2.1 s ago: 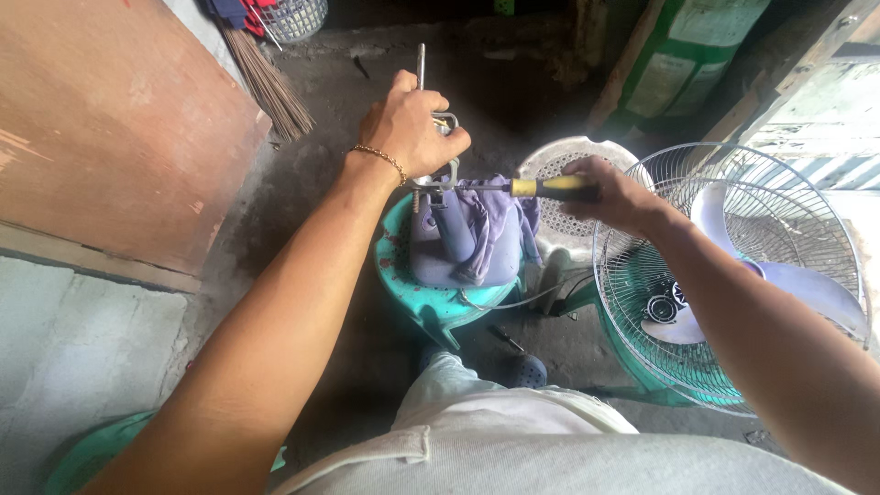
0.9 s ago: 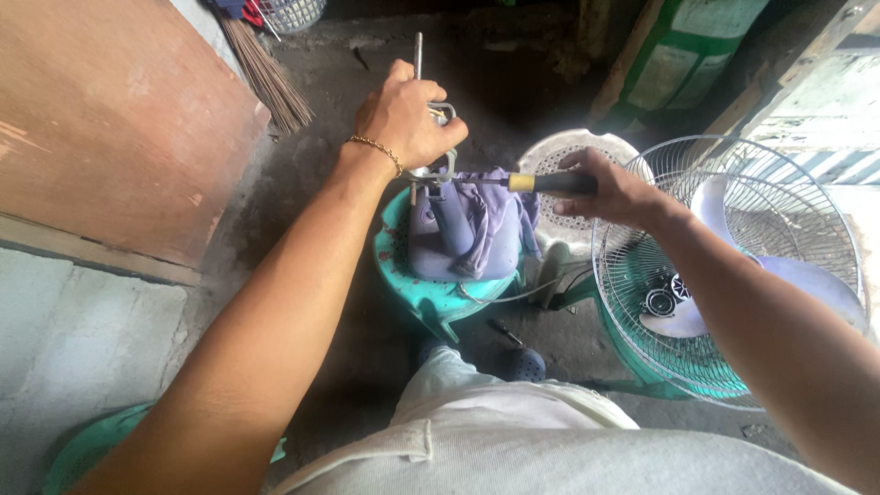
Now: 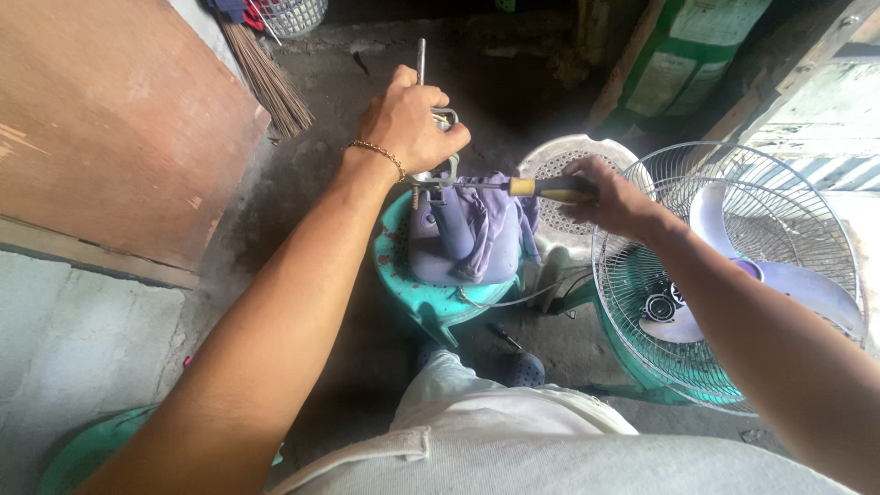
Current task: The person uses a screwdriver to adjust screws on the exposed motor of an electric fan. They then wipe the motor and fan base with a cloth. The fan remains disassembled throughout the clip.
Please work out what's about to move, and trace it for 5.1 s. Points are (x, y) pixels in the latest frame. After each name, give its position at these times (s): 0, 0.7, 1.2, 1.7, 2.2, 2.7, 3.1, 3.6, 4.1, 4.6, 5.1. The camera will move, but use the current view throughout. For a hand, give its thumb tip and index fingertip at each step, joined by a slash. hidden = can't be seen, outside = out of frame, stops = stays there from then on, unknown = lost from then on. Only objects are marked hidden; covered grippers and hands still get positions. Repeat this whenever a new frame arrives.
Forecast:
yellow and black screwdriver: (527, 187) (527, 185) (527, 181) (526, 175) (528, 190) (539, 179) (482, 183) (484, 194) stops
exposed metal fan motor: (435, 131) (435, 129) (437, 127) (437, 131) (442, 130) (437, 157) (449, 153) (452, 152) (449, 155) (446, 143) (453, 135)
left hand: (458, 132)/(442, 104) (459, 132)/(442, 105) (457, 130)/(441, 103) (458, 130)/(445, 115) (464, 131)/(448, 116) (451, 216)/(433, 88) (454, 194)/(444, 113) (450, 182)/(445, 115) (445, 179)/(447, 119) (451, 154)/(454, 107) (462, 138)/(467, 93)
right hand: (567, 199)/(569, 181) (573, 181)/(568, 193) (565, 187)/(569, 181) (554, 188)/(559, 163) (555, 211)/(556, 197) (539, 214)/(535, 164) (452, 228)/(465, 194) (454, 237)/(467, 209) (445, 241)/(471, 217) stops

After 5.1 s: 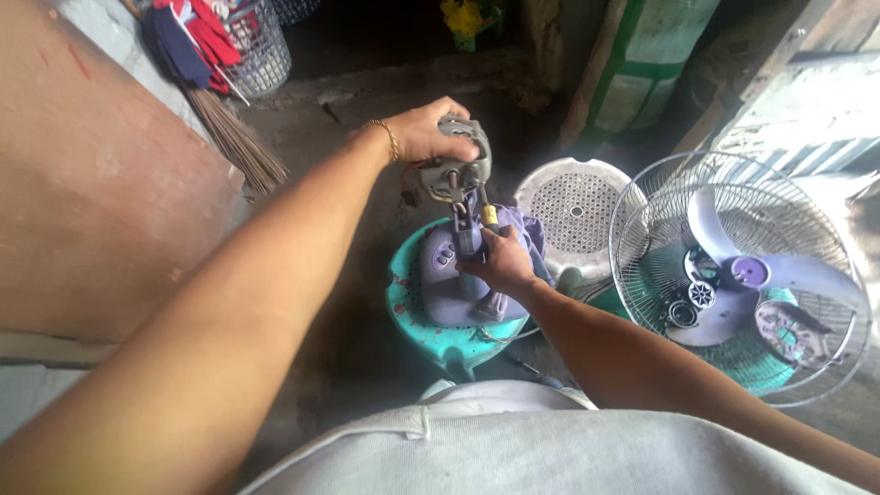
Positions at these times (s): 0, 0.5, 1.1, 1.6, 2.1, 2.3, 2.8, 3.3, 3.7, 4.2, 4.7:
yellow and black screwdriver: (490, 216) (493, 219) (508, 128) (485, 122) (482, 117) (498, 122) (589, 164) (575, 190) (526, 193) (495, 178) (500, 189)
left hand: (468, 159)/(462, 119) (455, 237)/(406, 202) (502, 220)/(475, 225) (498, 227)/(469, 229) (496, 231)/(470, 231) (493, 234)/(468, 229) (492, 247)/(464, 222) (490, 242)/(469, 212) (491, 242)/(470, 205) (488, 240)/(470, 208) (486, 238)/(472, 215)
right hand: (459, 270)/(478, 236) (471, 269)/(482, 246) (462, 199)/(505, 136) (460, 183)/(485, 142) (472, 168)/(483, 129) (491, 152)/(499, 122) (627, 185)/(621, 138) (608, 203)/(616, 164) (543, 199)/(556, 153) (489, 181)/(506, 137) (496, 197)/(498, 154)

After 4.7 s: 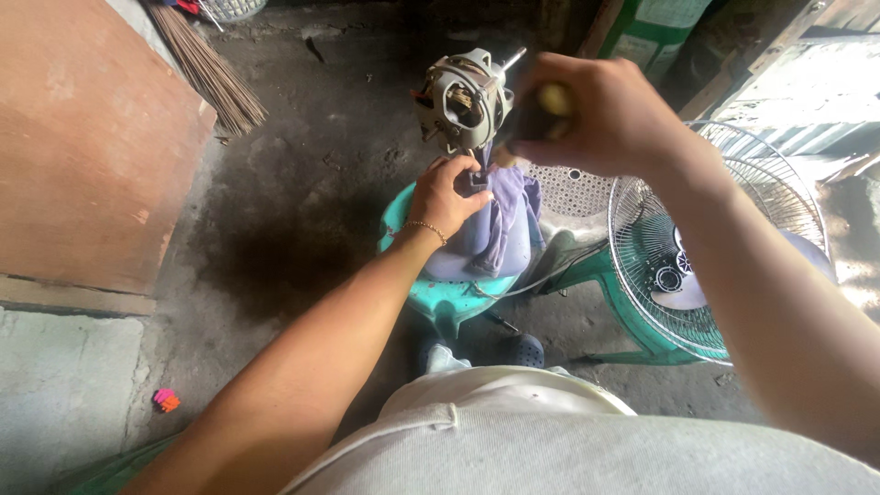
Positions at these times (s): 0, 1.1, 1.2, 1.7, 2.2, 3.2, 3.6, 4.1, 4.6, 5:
yellow and black screwdriver: (523, 135) (507, 116) (514, 110) (526, 98) (529, 111) (542, 85) (504, 113) (517, 106) (564, 84) (525, 117)
left hand: (487, 193)/(474, 167) (488, 194)/(471, 160) (488, 195)/(469, 162) (487, 191)/(467, 157) (483, 190)/(466, 157) (455, 173)/(458, 163) (475, 173)/(474, 168) (477, 173)/(474, 164) (442, 153)/(447, 161) (456, 166)/(463, 158)
right hand: (518, 143)/(524, 93) (493, 125)/(514, 84) (499, 118)/(525, 80) (512, 103)/(540, 65) (514, 125)/(541, 79) (526, 87)/(558, 56) (486, 125)/(506, 77) (498, 119)/(523, 74) (550, 75)/(585, 45) (505, 116)/(534, 81)

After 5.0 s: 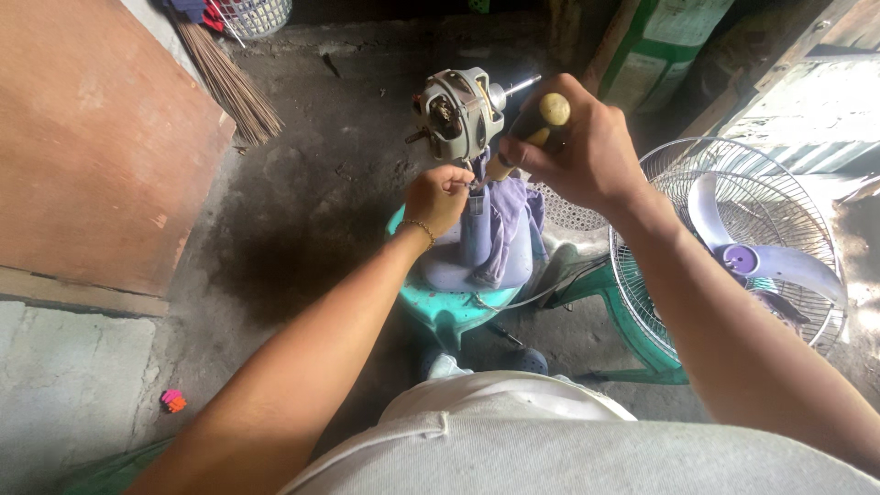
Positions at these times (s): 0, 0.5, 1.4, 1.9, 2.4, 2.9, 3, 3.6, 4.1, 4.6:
yellow and black screwdriver: (524, 142) (553, 129) (574, 134) (576, 144) (545, 143) (565, 148) (573, 139) (567, 152) stops
exposed metal fan motor: (459, 114) (459, 114) (459, 114) (459, 114) (459, 114) (459, 114) (459, 114) (464, 115) (480, 121) (481, 117)
left hand: (462, 184)/(470, 176) (474, 183)/(470, 182) (479, 185)/(471, 179) (456, 166)/(459, 171) (449, 180)/(453, 172) (465, 189)/(465, 177) (469, 187)/(464, 184) (399, 121)/(397, 115) (492, 200)/(419, 138) (525, 230)/(485, 140)
right hand: (505, 140)/(533, 108) (537, 127)/(574, 94) (574, 114)/(602, 111) (574, 127)/(603, 126) (530, 142)/(564, 117) (544, 159)/(582, 122) (561, 140)/(601, 110) (560, 150)/(592, 125) (564, 139)/(594, 116) (561, 140)/(589, 123)

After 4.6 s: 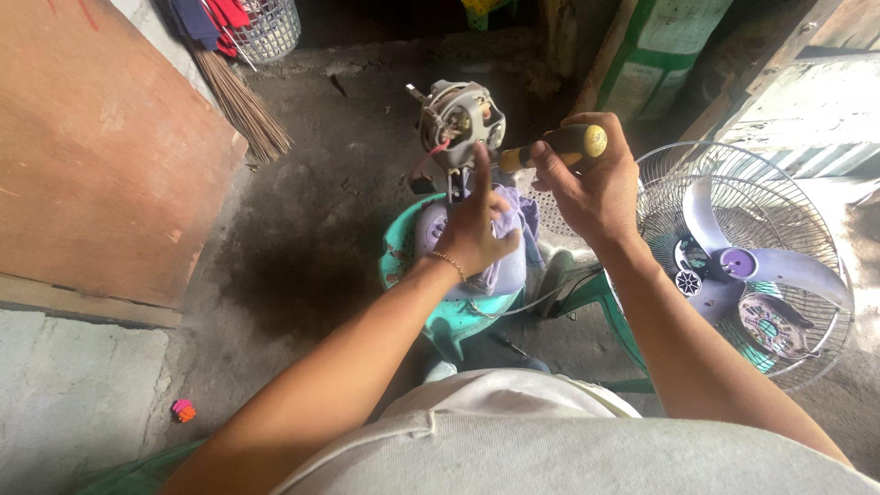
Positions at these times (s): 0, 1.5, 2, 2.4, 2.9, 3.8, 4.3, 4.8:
yellow and black screwdriver: (545, 151) (515, 197) (538, 169) (502, 177) (505, 174) (611, 184) (537, 162) (503, 155)
exposed metal fan motor: (458, 125) (463, 121) (446, 123) (444, 122) stops
left hand: (515, 233)/(473, 148) (469, 167)/(458, 160) (410, 144)/(417, 143) (416, 156)/(425, 145) (442, 180)/(441, 167) (447, 175)/(433, 163) (443, 173)/(441, 163) (438, 173)/(436, 164)
right hand: (538, 144)/(567, 128) (502, 216)/(520, 177) (530, 170)/(559, 147) (486, 185)/(512, 150) (495, 187)/(520, 150) (627, 169)/(635, 168) (532, 156)/(559, 140) (483, 162)/(513, 135)

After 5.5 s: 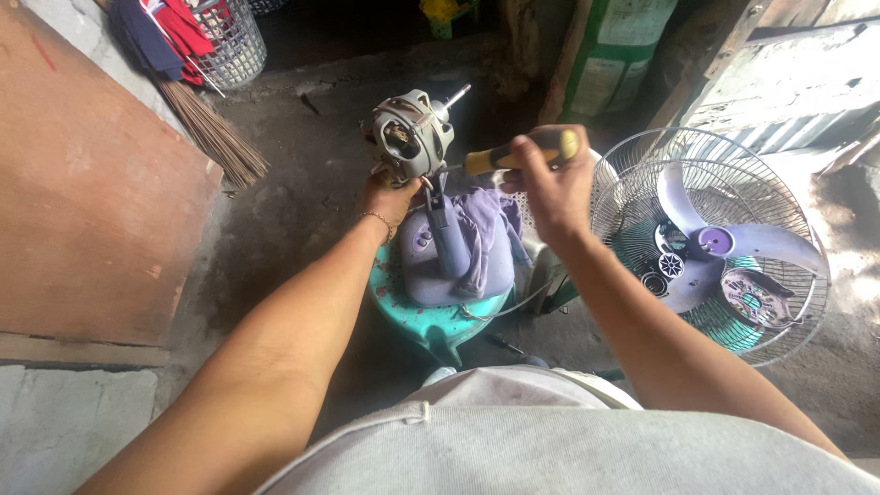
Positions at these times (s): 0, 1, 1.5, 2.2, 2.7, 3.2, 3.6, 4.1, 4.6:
yellow and black screwdriver: (512, 155) (490, 169) (530, 157) (523, 160) (532, 154) (486, 159) (492, 149) (494, 162) (467, 245)
left hand: (419, 181)/(411, 171) (420, 181)/(417, 168) (409, 179)/(403, 177) (423, 189)/(424, 180) (427, 194)/(432, 189) (431, 194)/(447, 187) (436, 193)/(448, 186) (438, 192)/(449, 186) (445, 195)/(451, 190)
right hand: (518, 144)/(535, 136) (478, 175)/(502, 149) (526, 154)/(556, 138) (528, 148)/(550, 138) (528, 138)/(550, 134) (469, 160)/(498, 139) (472, 148)/(505, 127) (472, 165)/(504, 137) (455, 259)/(447, 222)

